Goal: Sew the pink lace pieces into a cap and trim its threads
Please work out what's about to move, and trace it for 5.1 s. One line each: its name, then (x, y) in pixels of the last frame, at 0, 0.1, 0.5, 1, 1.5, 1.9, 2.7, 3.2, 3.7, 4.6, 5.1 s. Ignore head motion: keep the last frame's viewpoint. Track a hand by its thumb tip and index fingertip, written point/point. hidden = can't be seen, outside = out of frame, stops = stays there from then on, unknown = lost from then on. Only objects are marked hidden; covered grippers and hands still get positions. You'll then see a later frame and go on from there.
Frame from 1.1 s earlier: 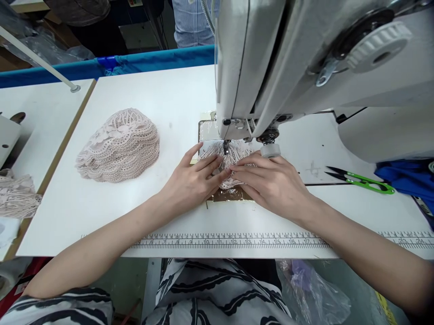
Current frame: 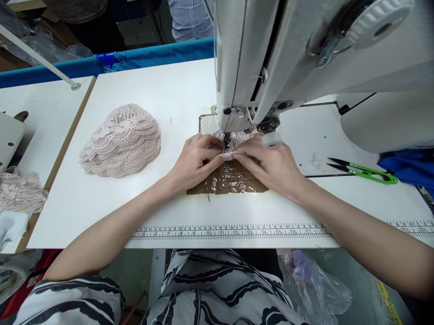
pink lace piece: (231, 146) (230, 146) (230, 150) (229, 142) (230, 138) (229, 137) (221, 134) (222, 130) (224, 167) (232, 174) (232, 173)
left hand: (225, 154)/(227, 162) (225, 160)/(227, 165) (220, 175)/(232, 168) (220, 163)/(232, 157) (222, 171)/(230, 161) (221, 167)/(231, 158) (221, 159)/(229, 150) (218, 156)/(220, 138) (215, 159)/(219, 157) (227, 172)/(230, 154) (229, 171)/(230, 153)
right hand: (237, 152)/(231, 154) (236, 157)/(230, 160) (237, 166)/(233, 170) (236, 157)/(230, 159) (236, 163)/(233, 159) (236, 161)/(233, 154) (235, 158)/(232, 144) (235, 156)/(233, 145) (240, 165)/(228, 169) (245, 157)/(234, 147) (243, 157)/(235, 145)

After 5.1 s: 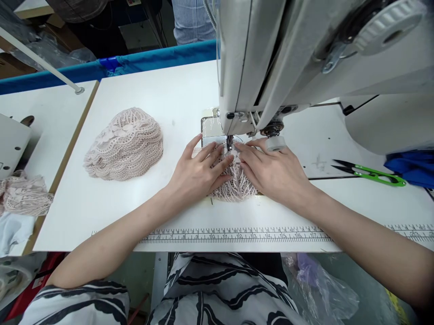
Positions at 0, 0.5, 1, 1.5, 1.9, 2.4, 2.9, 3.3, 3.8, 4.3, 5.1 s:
pink lace piece: (235, 176) (234, 169) (232, 159) (231, 163) (230, 158) (231, 153) (230, 149) (227, 143) (227, 142) (221, 130) (202, 180)
left hand: (231, 174)/(233, 156) (230, 177)/(233, 161) (232, 182)/(230, 166) (221, 173)/(230, 163) (219, 167)/(228, 158) (223, 173)/(231, 162) (224, 176)/(232, 168) (226, 170)/(231, 156) (225, 174)/(229, 159) (229, 166)/(229, 148) (245, 231)/(242, 224)
right hand: (246, 159)/(237, 148) (247, 161)/(237, 154) (243, 172)/(234, 167) (245, 170)/(236, 173) (245, 166)/(235, 168) (244, 169)/(231, 169) (242, 168)/(232, 167) (238, 164)/(232, 157) (238, 165)/(232, 159) (237, 161)/(233, 150) (234, 185)/(221, 176)

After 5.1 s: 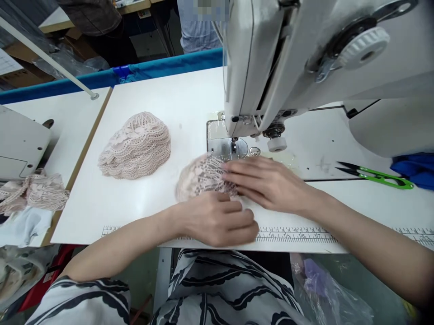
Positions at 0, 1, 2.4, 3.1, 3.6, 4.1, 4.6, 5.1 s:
pink lace piece: (207, 179) (235, 207) (238, 211) (241, 211) (241, 212) (255, 211) (263, 203) (258, 191)
left hand: (249, 228)/(246, 222) (230, 174)/(228, 176) (229, 174)/(230, 180) (229, 174)/(235, 175) (233, 178)/(238, 179) (237, 177)/(236, 173) (237, 184)/(242, 172) (232, 175)/(242, 161)
right hand: (238, 185)/(225, 175) (242, 175)/(238, 167) (248, 180)/(245, 180) (249, 181)/(242, 185) (251, 191)/(246, 198) (245, 165)/(241, 170) (248, 162)/(240, 164) (245, 162)/(241, 152)

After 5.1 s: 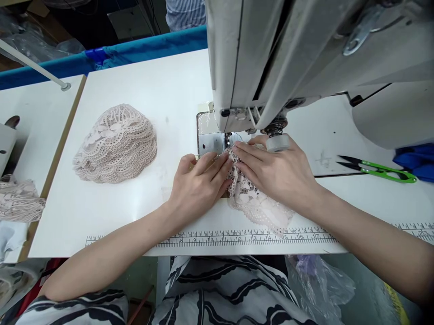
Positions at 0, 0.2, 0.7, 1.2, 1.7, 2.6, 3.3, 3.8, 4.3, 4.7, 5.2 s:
pink lace piece: (254, 192) (256, 190) (258, 192) (258, 195) (258, 195) (258, 194) (258, 192) (257, 190) (258, 189) (258, 188) (254, 179)
right hand: (239, 160)/(236, 149) (241, 158)/(235, 147) (240, 161)/(235, 154) (240, 166)/(224, 160) (236, 166)/(227, 152) (237, 163)/(235, 151) (237, 162)/(235, 149) (238, 161)/(234, 148) (238, 161)/(236, 152) (239, 159)/(234, 150) (239, 183)/(240, 173)

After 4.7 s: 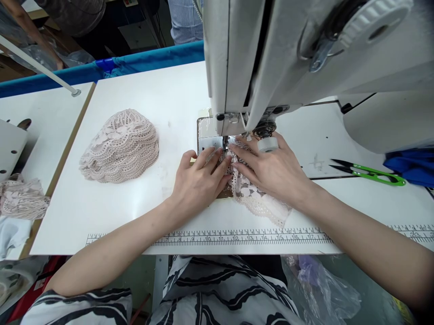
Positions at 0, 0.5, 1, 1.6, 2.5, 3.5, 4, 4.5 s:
pink lace piece: (254, 189) (250, 180) (242, 161) (242, 157) (241, 159) (238, 153) stops
left hand: (226, 172)/(232, 157) (227, 174)/(232, 162) (223, 159)/(228, 159) (218, 155)/(227, 154) (229, 155)/(228, 164) (227, 183)/(230, 167) stops
right hand: (236, 161)/(232, 153) (236, 184)/(237, 175) (238, 172)/(233, 158) (246, 147)/(240, 149) (239, 149)/(233, 148) (242, 170)/(233, 171) (243, 168)/(235, 173) (243, 167)/(236, 173)

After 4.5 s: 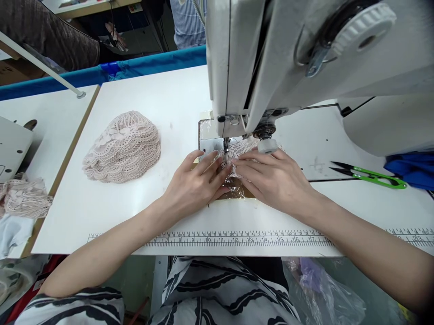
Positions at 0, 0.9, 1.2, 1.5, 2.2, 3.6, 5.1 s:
right hand: (244, 168)/(236, 174) (244, 161)/(235, 163) (244, 160)/(235, 162) (239, 162)/(233, 158) (235, 171)/(231, 161) (236, 168)/(231, 159) (235, 163)/(230, 152)

